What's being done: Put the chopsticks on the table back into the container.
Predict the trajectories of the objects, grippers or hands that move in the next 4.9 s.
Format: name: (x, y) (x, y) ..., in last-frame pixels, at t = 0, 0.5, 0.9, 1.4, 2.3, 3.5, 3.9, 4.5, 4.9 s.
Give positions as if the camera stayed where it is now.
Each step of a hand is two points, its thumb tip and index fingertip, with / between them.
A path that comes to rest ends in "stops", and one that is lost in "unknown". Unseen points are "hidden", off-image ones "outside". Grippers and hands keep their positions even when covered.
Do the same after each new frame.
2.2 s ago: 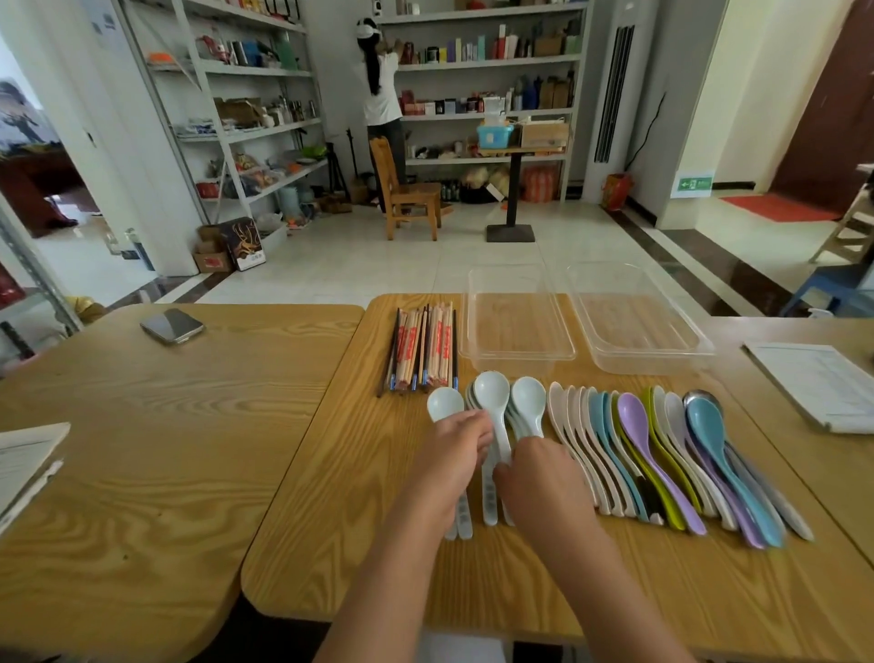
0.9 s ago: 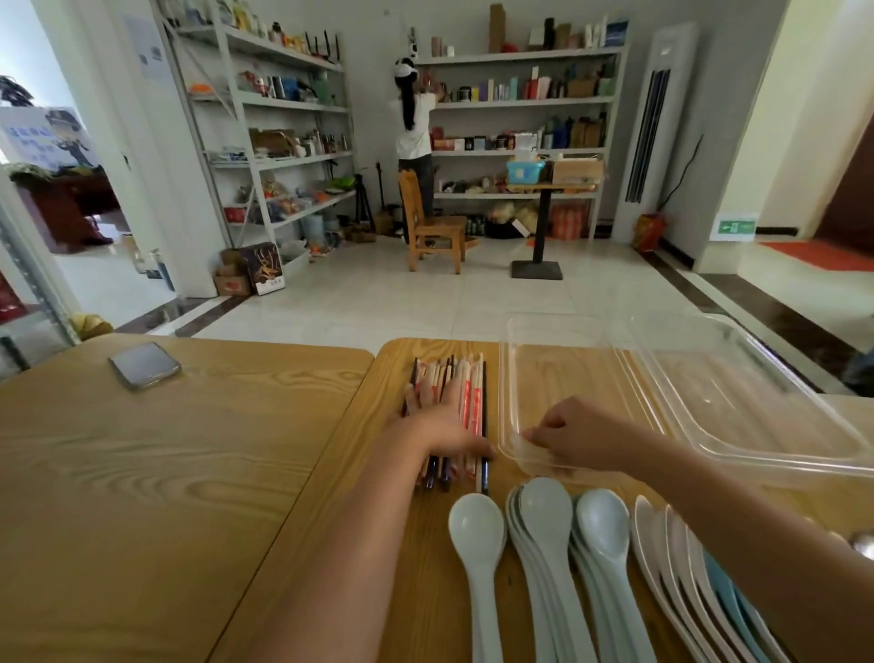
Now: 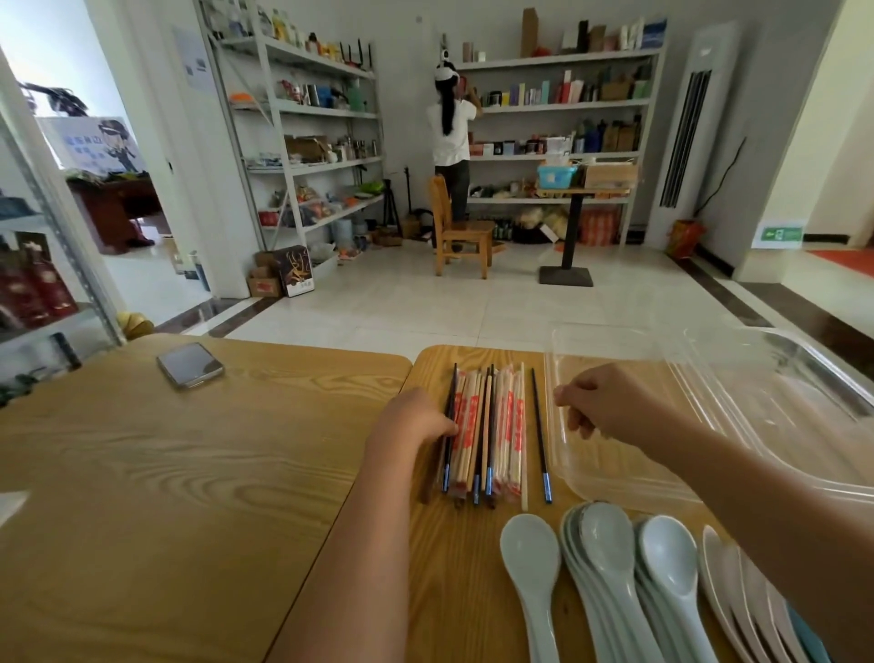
brown and black chopstick pair: (445, 431) (430, 424) (504, 351) (576, 333) (567, 415) stops
red-printed wrapped chopsticks: (460, 431) (460, 431) (460, 431) (460, 431) (460, 431) (451, 397) (497, 350) (613, 354) (583, 421)
left hand: (453, 424)/(438, 426) (444, 420)/(423, 417) (507, 361)/(501, 369) (468, 375)/(460, 382) (468, 422)/(440, 422) (468, 411)/(447, 416) (506, 360)/(500, 375) (451, 390)/(444, 402) (464, 419)/(443, 423)
right hand: (554, 390)/(560, 412) (551, 379)/(559, 407) (494, 325)/(496, 349) (580, 313)/(577, 327) (560, 416)/(574, 434) (545, 368)/(549, 389) (492, 342)/(494, 362) (605, 352)/(608, 368) (579, 431)/(595, 442)

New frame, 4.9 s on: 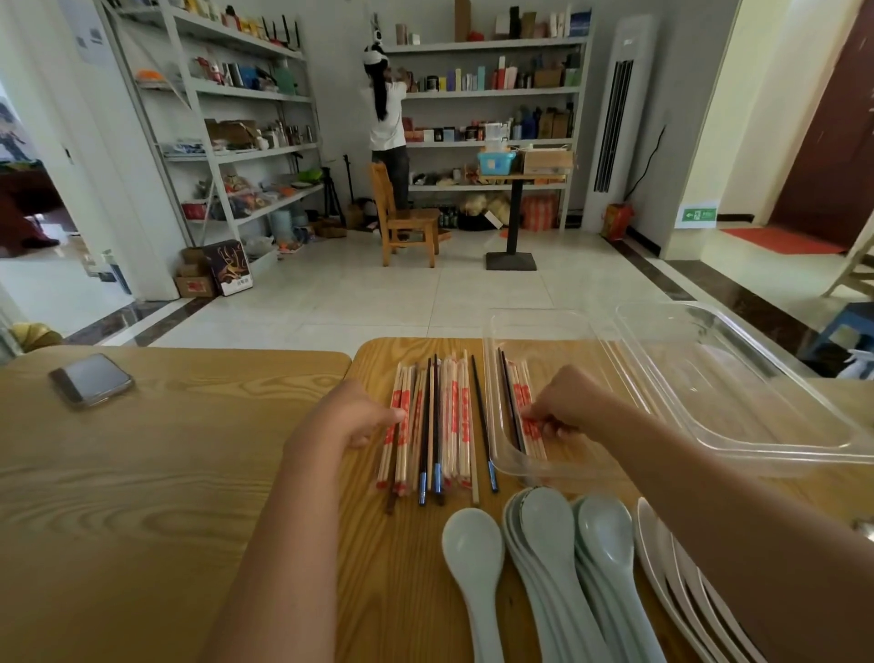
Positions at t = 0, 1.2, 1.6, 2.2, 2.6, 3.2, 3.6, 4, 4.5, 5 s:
red-printed wrapped chopsticks: (395, 425) (392, 426) (405, 383) (538, 316) (542, 409) stops
brown wooden chopsticks: hidden hidden (396, 447) (396, 447) (396, 447) (396, 447) (398, 444) (391, 437) (420, 389) (534, 315)
left hand: (405, 414)/(383, 420) (404, 422)/(396, 424) (412, 385)/(405, 391) (411, 374)/(406, 380) (402, 406)/(395, 417) (419, 416)/(401, 419) (421, 428)/(407, 422) (412, 426)/(403, 421) (438, 387)/(435, 391) (369, 429)/(353, 427)
right hand: (521, 415)/(537, 425) (483, 377)/(496, 384) (467, 356)/(476, 369) (532, 307)/(537, 323) (542, 413)/(553, 421) (532, 393)/(547, 403) (505, 380)/(522, 392) (499, 376)/(514, 390) (439, 363)/(455, 387) (542, 295)/(545, 310)

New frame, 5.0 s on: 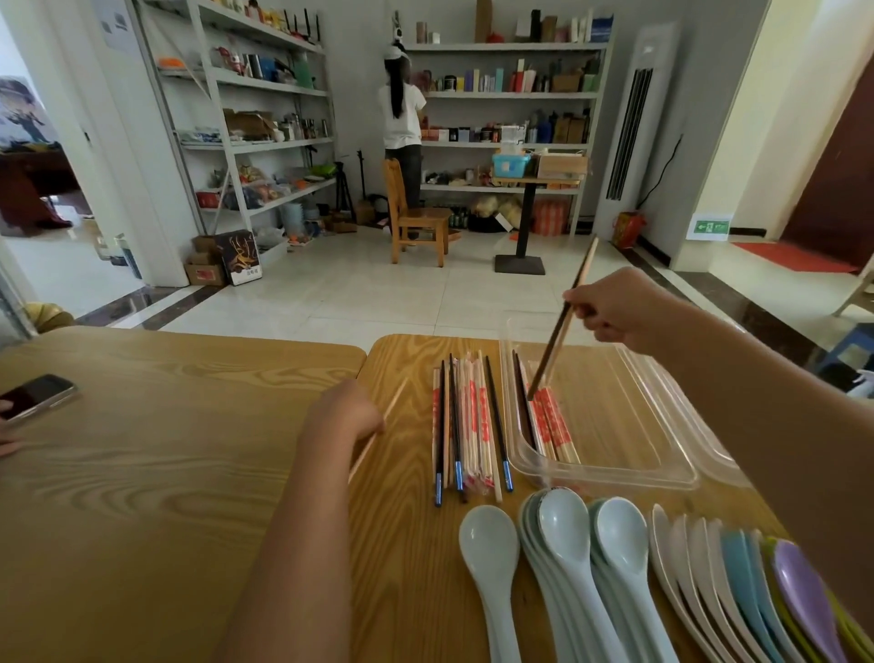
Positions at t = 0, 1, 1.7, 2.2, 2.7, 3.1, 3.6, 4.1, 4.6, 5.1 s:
brown wooden chopsticks: (563, 319) (590, 400) (613, 405) (613, 405) (613, 405) hidden hidden hidden hidden hidden
blue-tipped black chopsticks with a wooden one: (448, 429) (465, 413) (444, 411) (633, 300) (667, 304) (651, 390) (634, 389) stops
red-printed wrapped chopsticks: hidden hidden (492, 418) (492, 418) (492, 418) (492, 418) (492, 418) (492, 418) (470, 418) (457, 399)
left hand: (385, 423)/(369, 421) (459, 407)/(435, 419) (427, 420)/(410, 419) (527, 356)/(523, 361) (514, 394)/(498, 404) (520, 412)/(511, 425) (502, 403)/(494, 416) (428, 421)/(410, 438) (450, 435)/(442, 436) (434, 419)/(427, 431)
right hand: (565, 300)/(567, 314) (565, 374)/(568, 393) (558, 387)/(558, 404) (505, 318)/(512, 345) (606, 321)/(612, 322) (586, 408)/(589, 408) (528, 407)/(558, 420) (522, 406)/(556, 424) (532, 395)/(550, 417) (534, 377)/(551, 405)

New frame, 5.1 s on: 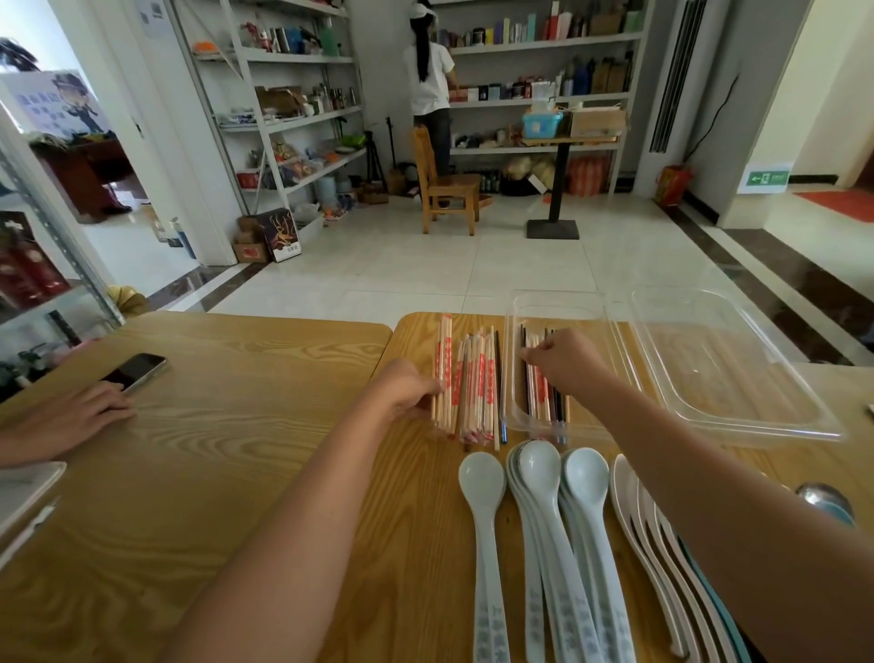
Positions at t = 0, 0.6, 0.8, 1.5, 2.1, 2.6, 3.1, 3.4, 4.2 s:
red-printed wrapped chopsticks: (445, 373) (562, 317) (586, 338) (590, 358) (590, 358) hidden hidden hidden hidden
red-printed wrapped chopsticks: (468, 387) (468, 387) (468, 387) (468, 387) (468, 387) (468, 387) (464, 381) (455, 382) (545, 294)
left hand: (443, 387)/(437, 396) (558, 337)/(546, 354) (531, 343)/(520, 359) (513, 376)/(507, 377) (513, 379)/(512, 379) (453, 366)/(439, 379) (463, 395)/(455, 394) (454, 398)/(448, 399) (531, 325)/(524, 336)
right hand: (527, 352)/(539, 375) (541, 320)/(548, 330) (580, 344)/(584, 344) (548, 376)/(540, 387) (540, 370)/(531, 384) (552, 368)/(543, 373) (552, 367)/(544, 375) (547, 368)/(541, 377) (515, 302)/(522, 315)

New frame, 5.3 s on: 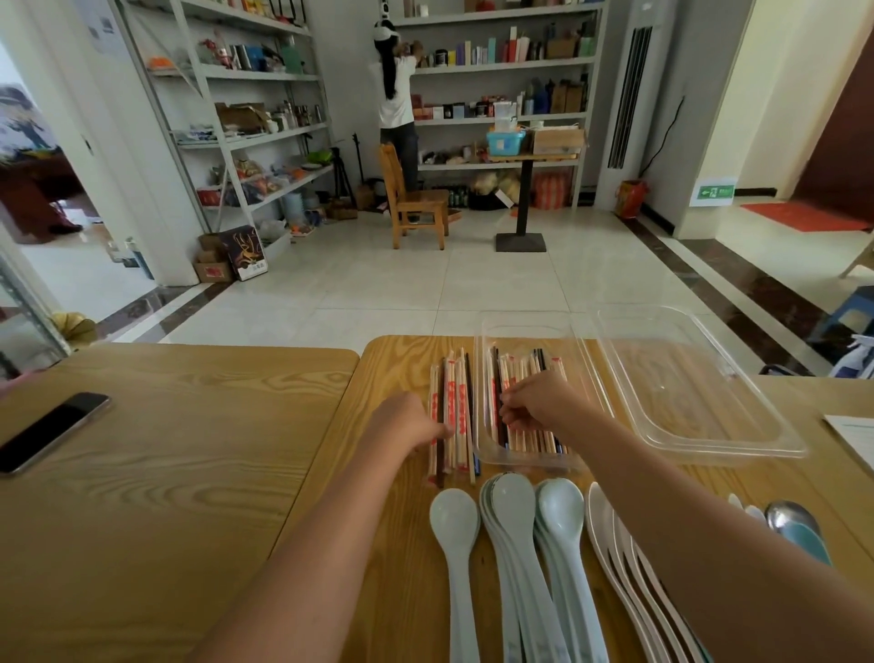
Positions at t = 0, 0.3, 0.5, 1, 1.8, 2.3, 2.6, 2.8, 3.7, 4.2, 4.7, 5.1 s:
red-printed wrapped chopsticks: (436, 414) (435, 419) (433, 418) (420, 438) (482, 359) (494, 404) (497, 413) hidden hidden hidden hidden hidden
wrapped chopsticks with a brown chopstick: (449, 414) (449, 414) (449, 414) (449, 414) (449, 414) (449, 414) (449, 414) (449, 414) (438, 416) (435, 388) (486, 358) (541, 376)
left hand: (451, 427)/(429, 431) (446, 435)/(435, 433) (455, 428)/(437, 429) (437, 428)/(428, 428) (468, 357)/(463, 372) (445, 346)/(445, 363) (439, 382)/(437, 387) (436, 402)/(433, 413) (442, 428)/(434, 424) (442, 395)/(435, 406) (489, 368)/(482, 383) (468, 348)/(464, 372)
right hand: (507, 402)/(506, 405) (512, 397)/(509, 400) (509, 393)/(506, 397) (507, 388)/(501, 393) (498, 338)/(506, 346) (504, 394)/(519, 400) (521, 397)/(524, 401) (519, 402)/(519, 403) (497, 390)/(496, 394) (493, 371)/(492, 375) (472, 352)/(478, 360) (527, 384)/(541, 389)

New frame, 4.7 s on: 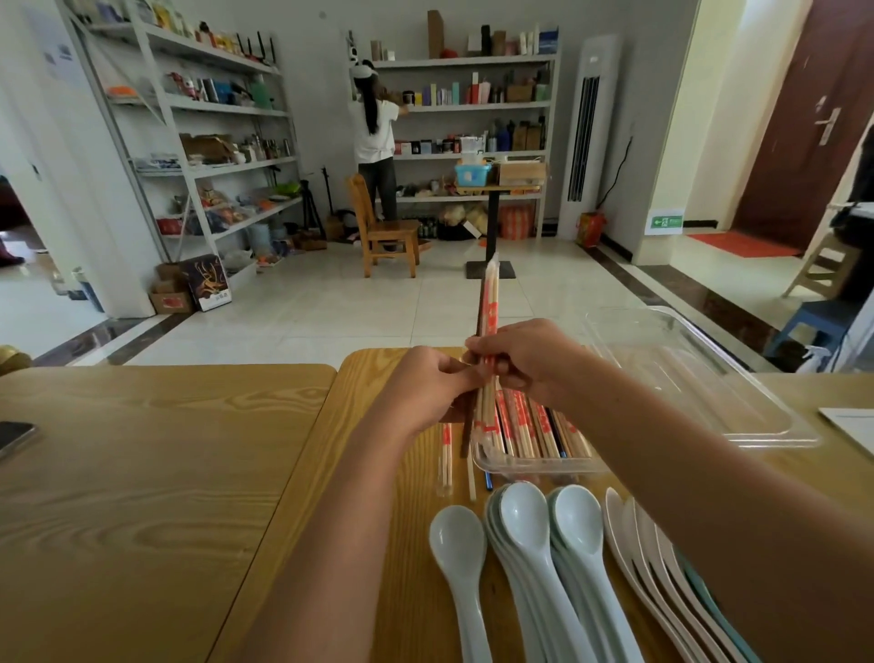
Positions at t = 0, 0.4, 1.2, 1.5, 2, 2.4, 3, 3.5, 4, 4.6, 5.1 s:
wrapped chopsticks with a brown chopstick: (486, 353) (539, 377) (536, 406) hidden hidden hidden hidden hidden hidden hidden hidden
red-printed wrapped chopsticks: (447, 444) (447, 444) (447, 444) (447, 444) (426, 424) (447, 336) (556, 389) (553, 409) hidden hidden hidden
pale and black chopstick pair: (475, 465) (475, 465) (475, 465) (475, 465) (475, 465) (475, 465) (475, 465) (475, 465) (443, 446) (423, 443) (413, 448)
left hand: (490, 363)/(482, 381) (467, 341)/(461, 370) (434, 417)/(429, 431) (447, 435)/(420, 437) (428, 432)/(421, 437) (454, 368)/(448, 379) (456, 379)/(453, 390) (449, 409)/(445, 423) (469, 442)/(451, 451) (472, 445)/(447, 450) (447, 457)/(437, 456)
right hand: (468, 348)/(475, 359) (524, 387)/(540, 392) (510, 414)/(514, 426) (515, 407)/(517, 420) (511, 394)/(511, 405) (459, 328)/(459, 348) (561, 379)/(563, 387) (547, 401)/(551, 413) (528, 386)/(528, 397) (517, 389)/(517, 398) (519, 393)/(517, 403)

